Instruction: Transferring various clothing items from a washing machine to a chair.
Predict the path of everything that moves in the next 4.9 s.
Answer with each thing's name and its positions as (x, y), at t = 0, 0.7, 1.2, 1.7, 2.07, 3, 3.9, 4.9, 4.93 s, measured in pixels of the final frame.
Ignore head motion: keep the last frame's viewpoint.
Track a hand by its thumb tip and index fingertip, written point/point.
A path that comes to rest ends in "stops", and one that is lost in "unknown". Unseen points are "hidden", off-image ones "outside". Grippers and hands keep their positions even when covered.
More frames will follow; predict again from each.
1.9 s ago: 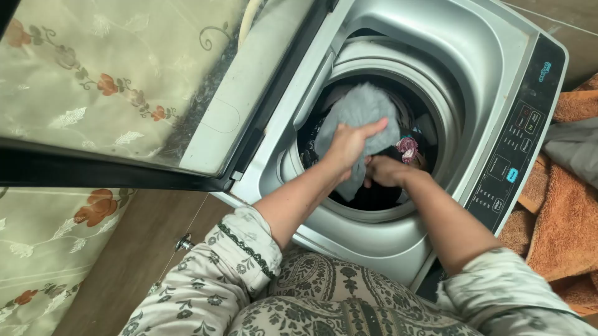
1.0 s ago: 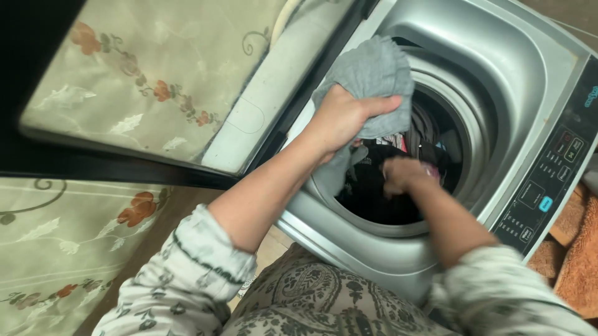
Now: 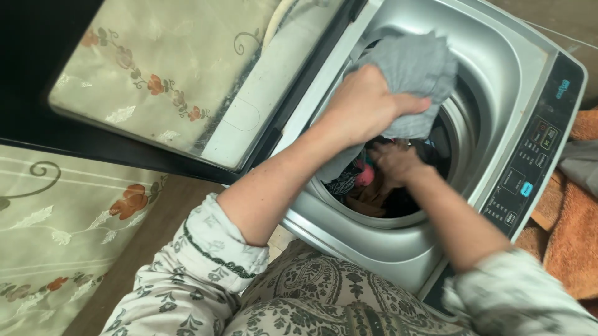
gray drawstring garment: (406, 82) (381, 104) (439, 100) (375, 96) (370, 138) (327, 157) (356, 169) (377, 146) (379, 146)
teal garment: hidden hidden hidden (447, 74) (391, 167) (384, 186) (385, 174) (396, 172) (400, 170)
pink garment: (364, 174) hidden hidden (467, 91) (398, 179) (390, 151) (431, 157) (426, 173) (426, 174)
brown garment: (368, 198) (426, 168) (429, 172) (436, 183) (414, 184) (452, 162) stops
black and white patterned garment: (342, 182) (342, 182) (385, 163) (428, 144) (387, 194) (393, 205) (415, 198) (390, 210) (390, 210)
left hand: (424, 104)/(384, 112) (396, 133)/(359, 141) (465, 135)/(421, 143) (393, 132)/(354, 147) (378, 157)/(345, 160) (387, 158)/(361, 165) (351, 141)/(345, 133) (366, 102)/(374, 105) (365, 103)/(373, 106)
right hand: (384, 190)/(368, 149) (454, 152)/(468, 143) (364, 149)/(371, 137) (500, 89)/(497, 88) (419, 170)/(415, 160) (418, 185)/(426, 147) (461, 176)/(460, 163) (389, 170)/(402, 155) (396, 166)/(406, 155)

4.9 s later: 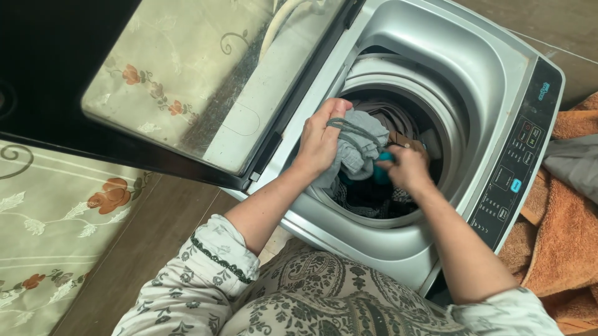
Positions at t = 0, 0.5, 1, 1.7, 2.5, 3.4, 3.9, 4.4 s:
gray drawstring garment: (355, 142) (339, 176) (336, 181) (350, 189) (342, 170) (341, 164) (350, 185) (330, 155)
teal garment: (381, 166) (434, 141) (424, 172) (393, 202) (456, 122) (408, 171) (404, 164) (394, 170)
pink garment: (404, 165) (401, 176) (379, 202) stops
plain black garment: hidden (429, 179) hidden hidden (393, 213) stops
left hand: (339, 102)/(348, 104) (341, 152)/(340, 147) (354, 168)/(374, 160) (385, 168)/(388, 171) (365, 206)/(370, 203) (356, 193)/(359, 191) (361, 180)/(360, 178) (356, 182)/(373, 150)
right hand: (378, 163)/(387, 151) (467, 138)/(463, 125) (452, 151)/(443, 117) (393, 192)/(384, 181) (538, 65)/(526, 79) (416, 149)/(416, 150) (419, 157)/(445, 120) (403, 145)/(410, 136)

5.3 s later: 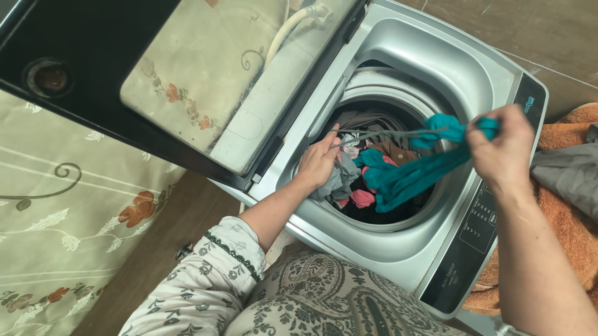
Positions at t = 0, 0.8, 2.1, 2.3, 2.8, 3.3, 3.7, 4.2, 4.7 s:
gray drawstring garment: (338, 177) (337, 184) (388, 126) (447, 131) (501, 104) (372, 163) (390, 147) (392, 147) (374, 186)
teal garment: (420, 168) (413, 170) (412, 216) (412, 216) (412, 216) (412, 216) (412, 216) (412, 216) hidden
left hand: (336, 147)/(337, 122) (343, 140)/(339, 170) (325, 118)/(335, 58) (351, 175)/(338, 113) (379, 201)/(374, 144) (379, 147)/(368, 130) (388, 152)/(384, 127) (337, 147)/(358, 146) (318, 220)/(330, 177)
right hand: (473, 126)/(486, 121) (465, 140)/(474, 132) (455, 127)/(439, 108) outside/(549, 56) outside/(532, 43) (429, 201)/(438, 132) (378, 147)/(367, 127) (433, 131)/(442, 104) (427, 158)/(415, 142)

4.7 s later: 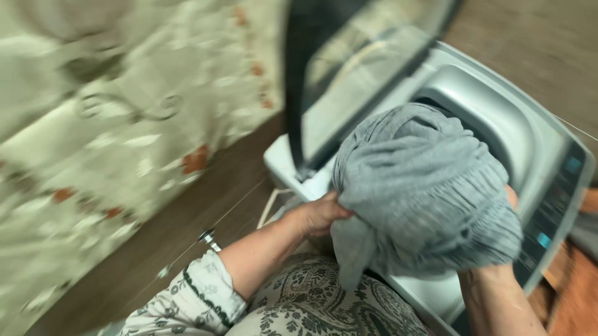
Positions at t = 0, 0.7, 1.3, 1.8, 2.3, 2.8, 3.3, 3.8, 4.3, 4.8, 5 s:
gray drawstring garment: (420, 191) (228, 235) outside outside outside outside outside outside stops
left hand: (353, 217)/(366, 185) (198, 320)/(190, 280) outside outside outside outside outside outside outside outside outside
right hand: (477, 174)/(466, 160) (204, 220)/(194, 211) outside outside outside outside outside outside outside outside outside

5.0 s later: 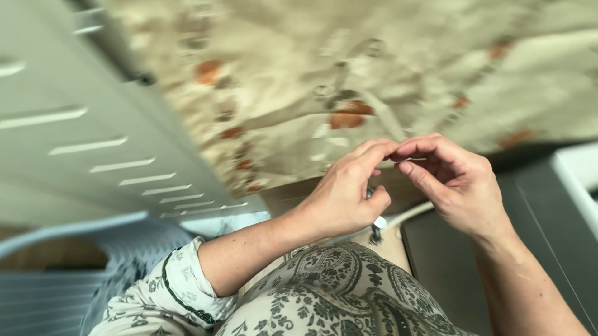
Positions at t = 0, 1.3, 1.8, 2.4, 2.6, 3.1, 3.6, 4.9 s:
teal garment: hidden (573, 284) (564, 279) outside outside outside (558, 232) outside
pink garment: hidden outside outside outside outside outside (519, 267) outside
left hand: (385, 192)/(400, 148) (592, 256)/outside (574, 254)/(580, 239) outside outside outside (583, 235)/(561, 219) outside
right hand: (406, 168)/(402, 152) (564, 281)/(555, 275) (564, 279)/(557, 275) outside outside outside (553, 280)/(555, 284) outside

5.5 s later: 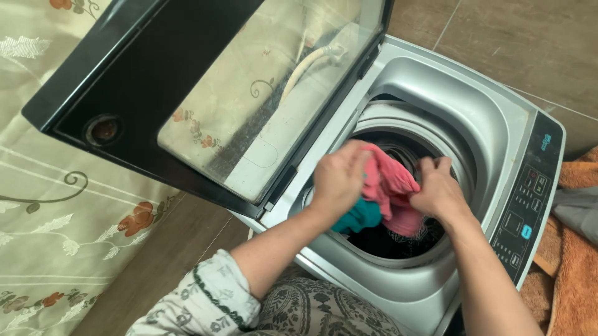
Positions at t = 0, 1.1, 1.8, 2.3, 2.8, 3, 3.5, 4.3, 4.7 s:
teal garment: (357, 215) outside outside outside outside outside outside outside outside
pink garment: (391, 189) outside outside outside outside outside outside stops
left hand: (368, 150)/(369, 150) outside outside outside outside outside outside outside outside
right hand: (414, 192)/(424, 164) outside/(132, 327) outside outside outside outside outside outside outside

